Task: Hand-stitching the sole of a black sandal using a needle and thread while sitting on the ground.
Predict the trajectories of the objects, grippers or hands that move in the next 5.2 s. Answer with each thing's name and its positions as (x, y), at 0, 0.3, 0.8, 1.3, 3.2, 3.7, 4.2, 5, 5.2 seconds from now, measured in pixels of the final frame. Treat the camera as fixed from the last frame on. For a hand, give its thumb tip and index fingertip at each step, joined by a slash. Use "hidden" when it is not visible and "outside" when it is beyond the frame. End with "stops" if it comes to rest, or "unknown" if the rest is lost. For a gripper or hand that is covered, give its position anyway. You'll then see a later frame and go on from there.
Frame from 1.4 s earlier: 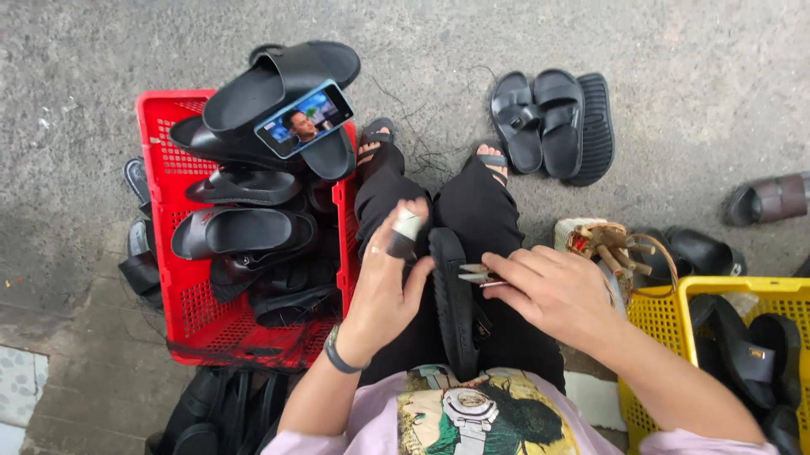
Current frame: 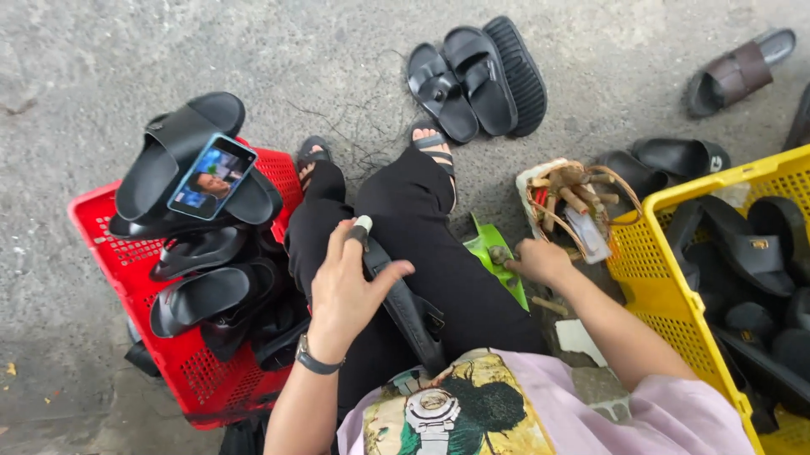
black sandal with ridged sole: (405, 307) (367, 313) (384, 318) (388, 309) (361, 346) (379, 362) stops
wooden-handled stitching awl: (521, 257) (523, 246) hidden hidden hidden hidden hidden (453, 379) (448, 376)
black stitching thread: hidden hidden hidden hidden hidden hidden (392, 385) (355, 379) (346, 377)
left hand: (410, 268)/(362, 232) (371, 286)/(333, 273) (402, 397)/(409, 387) (430, 381)/(391, 346) outside/(366, 377) (383, 399)/(381, 400) (408, 388)/(406, 378) (423, 388)/(409, 373) (415, 374)/(406, 360)
right hand: (511, 267)/(527, 265) (514, 257)/(527, 260) (523, 242)/(542, 239) (430, 318)/(412, 291) (401, 408)/(384, 375) unknown

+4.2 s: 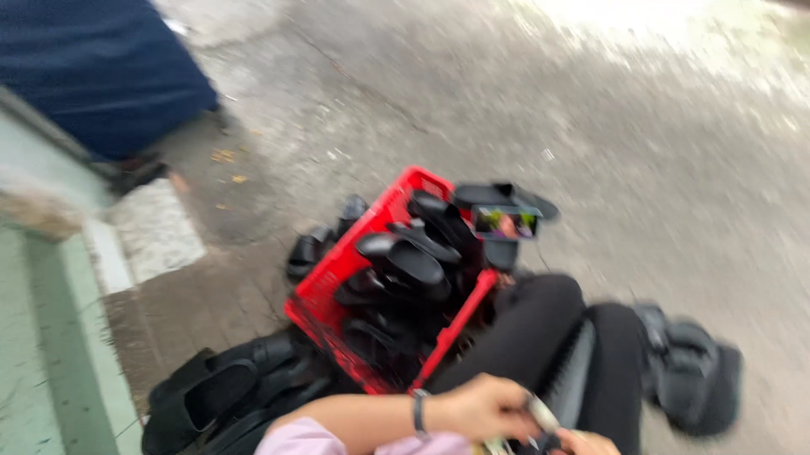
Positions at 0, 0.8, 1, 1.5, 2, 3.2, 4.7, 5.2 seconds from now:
black sandal with ridged sole: (572, 377) (572, 377) (572, 377) (572, 377) (572, 377) (573, 354) (571, 357) (565, 354)
wooden-handled stitching awl: hidden (579, 451) (578, 444) hidden hidden (599, 449) (569, 442) (597, 446)
black stitching thread: (509, 411) (483, 379) (477, 372) (627, 445) outside hidden (476, 366) (467, 361)
left hand: (520, 426)/(526, 417) (528, 440)/(526, 418) (533, 423)/(530, 409) (513, 405)/(511, 397) (389, 335)/(395, 338) (558, 446)/(539, 401) (538, 438)/(534, 426) (540, 414)/(532, 406)
right hand: (554, 451)/(561, 440) outside/(577, 439) outside/(573, 431) outside outside outside/(566, 420) outside/(577, 444) (584, 450)/(563, 417)

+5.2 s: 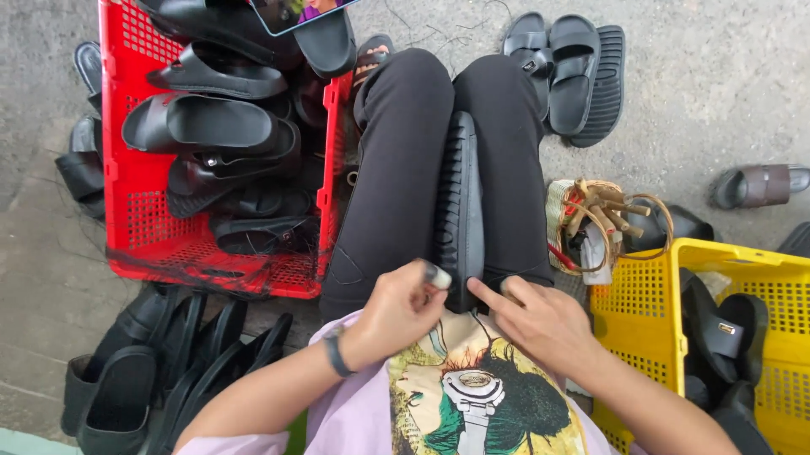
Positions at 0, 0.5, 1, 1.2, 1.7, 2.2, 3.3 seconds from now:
black sandal with ridged sole: (461, 210) (460, 206) (478, 224) (465, 224) (463, 216) (463, 216) (464, 206)
wooden-handled stitching awl: (509, 298) (509, 289) (511, 329) (510, 323) (507, 311) hidden (484, 289)
black stitching thread: (354, 276) (375, 275) (381, 284) (395, 290) (429, 303) (443, 248) (369, 256)
left hand: (449, 295)/(438, 290) (465, 316)/(458, 308) (479, 339)/(469, 329) (461, 317)/(438, 279) (432, 272)/(437, 293) (428, 164)/(442, 190) (450, 306)/(447, 289)
right hand: (498, 305)/(472, 284) (498, 320)/(491, 287) (491, 342)/(486, 327) (635, 301)/(647, 265) (503, 321)/(491, 281) (489, 315)/(486, 293) (486, 297)/(476, 272)

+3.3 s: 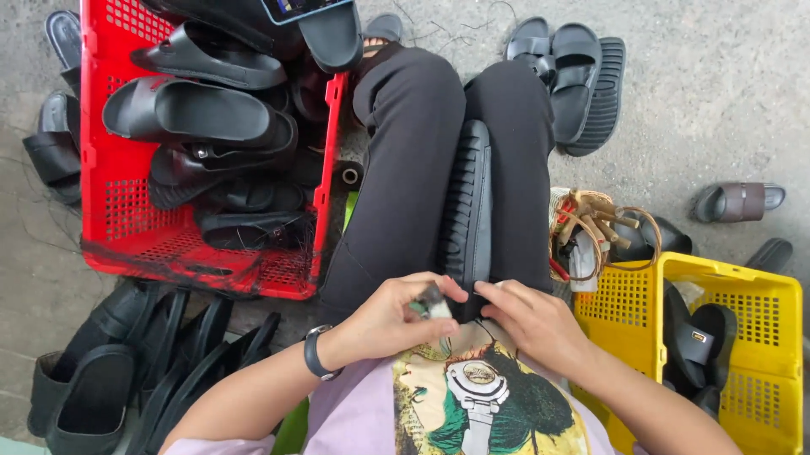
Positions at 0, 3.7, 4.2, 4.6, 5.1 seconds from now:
black sandal with ridged sole: (468, 215) hidden hidden (393, 124) (418, 176)
wooden-handled stitching awl: (489, 303) hidden hidden (455, 286) (377, 266)

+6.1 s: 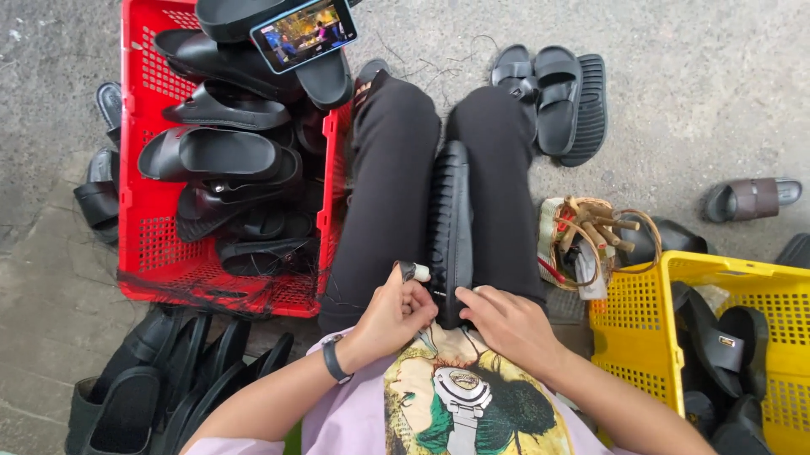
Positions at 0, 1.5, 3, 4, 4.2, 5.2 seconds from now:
black sandal with ridged sole: (451, 233) (464, 224) (454, 224) (454, 211) (457, 215) (456, 218)
wooden-handled stitching awl: (463, 300) hidden (469, 290) (487, 305) (490, 306) (503, 311)
black stitching thread: (428, 296) (507, 291) (431, 292) (366, 280) (505, 281) (429, 274)
left hand: (432, 312)/(424, 281) (449, 303)/(434, 297) (453, 305)/(430, 287) (444, 312)/(450, 310) (462, 313)/(442, 294) (436, 209)/(451, 227)
right hand: (466, 313)/(463, 291) (598, 298)/(575, 275) (476, 304)/(469, 278) (522, 313)/(508, 297) (771, 238)/(760, 242) (493, 314)/(483, 303)

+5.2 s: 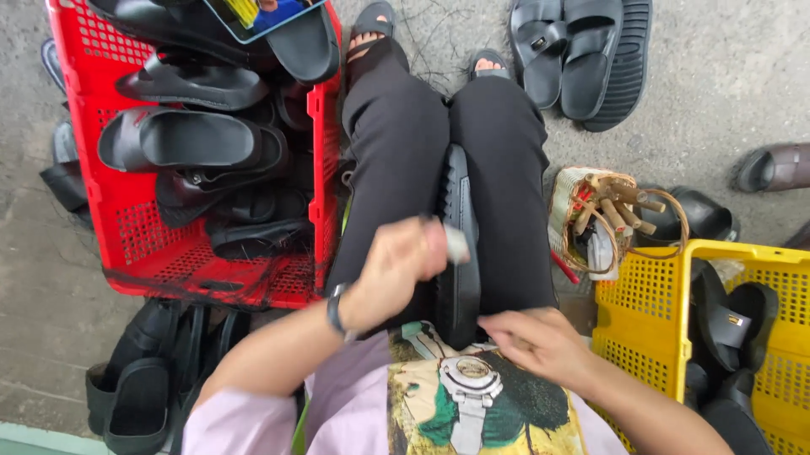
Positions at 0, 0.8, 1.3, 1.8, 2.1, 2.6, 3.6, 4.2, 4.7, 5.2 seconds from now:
wooden-handled stitching awl: (506, 334) (467, 298) (472, 311) (492, 327) (493, 324) (495, 318) (519, 350) (508, 309) (481, 305) (505, 312)
black stitching thread: (428, 297) (353, 262) (430, 313) (357, 304) (518, 317) (366, 296) (428, 323) (360, 261) stops
left hand: (436, 236)/(452, 255) (448, 320)/(441, 273) (434, 313)/(430, 296) (450, 332)/(460, 329) (443, 349)/(441, 349) (457, 347)/(456, 344) (431, 291)/(455, 294) (444, 323)/(424, 291) (451, 326)/(433, 281) (454, 331)/(445, 267)
right hand: (496, 337)/(485, 325) (479, 320)/(468, 289) (477, 324)/(476, 303) (519, 342)/(501, 325) (658, 287)/(645, 296) (512, 330)/(502, 314) (510, 360)/(494, 345) (511, 322)/(478, 295) (478, 318)/(472, 298) (512, 321)/(469, 300)

